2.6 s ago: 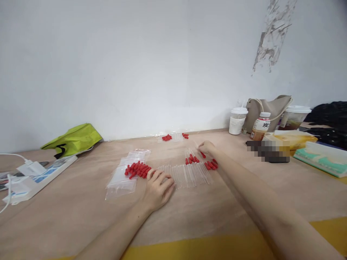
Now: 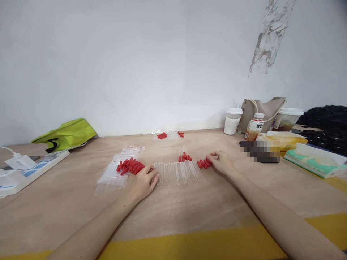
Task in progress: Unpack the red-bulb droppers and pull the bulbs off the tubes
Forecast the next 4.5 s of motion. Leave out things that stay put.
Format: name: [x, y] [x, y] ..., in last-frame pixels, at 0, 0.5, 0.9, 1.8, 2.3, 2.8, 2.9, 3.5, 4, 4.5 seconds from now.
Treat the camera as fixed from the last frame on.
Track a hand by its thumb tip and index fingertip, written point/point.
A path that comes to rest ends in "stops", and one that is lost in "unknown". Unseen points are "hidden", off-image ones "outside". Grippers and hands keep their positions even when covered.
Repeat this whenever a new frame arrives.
red rubber bulb: hidden hidden [180, 159] [173, 164] [178, 174] [184, 185] [184, 185] [204, 166] [212, 153] [208, 157]
clear dropper tube: hidden hidden [180, 151] [180, 151] [175, 167] [178, 185] [178, 186] [156, 171] [154, 166] [160, 173]
left hand: [158, 175]/[158, 175] [158, 175]/[159, 171] [171, 160]/[168, 161] [174, 165]/[172, 168] [174, 175]/[175, 168] [175, 186]/[175, 186] [175, 186]/[175, 187] [160, 172]/[162, 173] [153, 167]/[157, 163] [166, 174]/[166, 175]
right hand: [208, 156]/[209, 158] [208, 156]/[209, 157] [210, 154]/[211, 157] [192, 162]/[190, 165] [188, 169]/[185, 169] [185, 186]/[184, 185] [185, 187]/[184, 185] [200, 167]/[200, 169] [213, 155]/[214, 152] [208, 158]/[210, 157]

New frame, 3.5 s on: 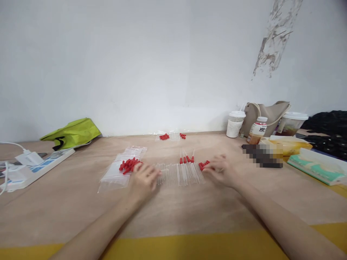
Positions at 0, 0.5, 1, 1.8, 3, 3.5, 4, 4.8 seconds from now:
red rubber bulb: [205, 169] [214, 156] [210, 159] [211, 164] hidden hidden hidden hidden
red rubber bulb: [192, 159] [192, 159] [192, 159] [192, 159] [200, 164] [181, 189] [194, 177] [210, 156]
clear dropper tube: [194, 152] [194, 152] [194, 152] [194, 152] [189, 159] [175, 189] [170, 180] [164, 167]
left hand: [161, 173]/[164, 174] [154, 168]/[159, 164] [168, 176]/[167, 176] [169, 164]/[168, 164] [186, 162]/[179, 150] [172, 190]/[174, 190] [161, 181]/[166, 182] [164, 171]/[166, 174]
right hand: [202, 169]/[201, 172] [214, 158]/[216, 155] [210, 161]/[212, 160] [214, 157]/[214, 159] [197, 166]/[195, 165] [184, 188]/[186, 189] [198, 176]/[196, 180] [211, 158]/[210, 157]

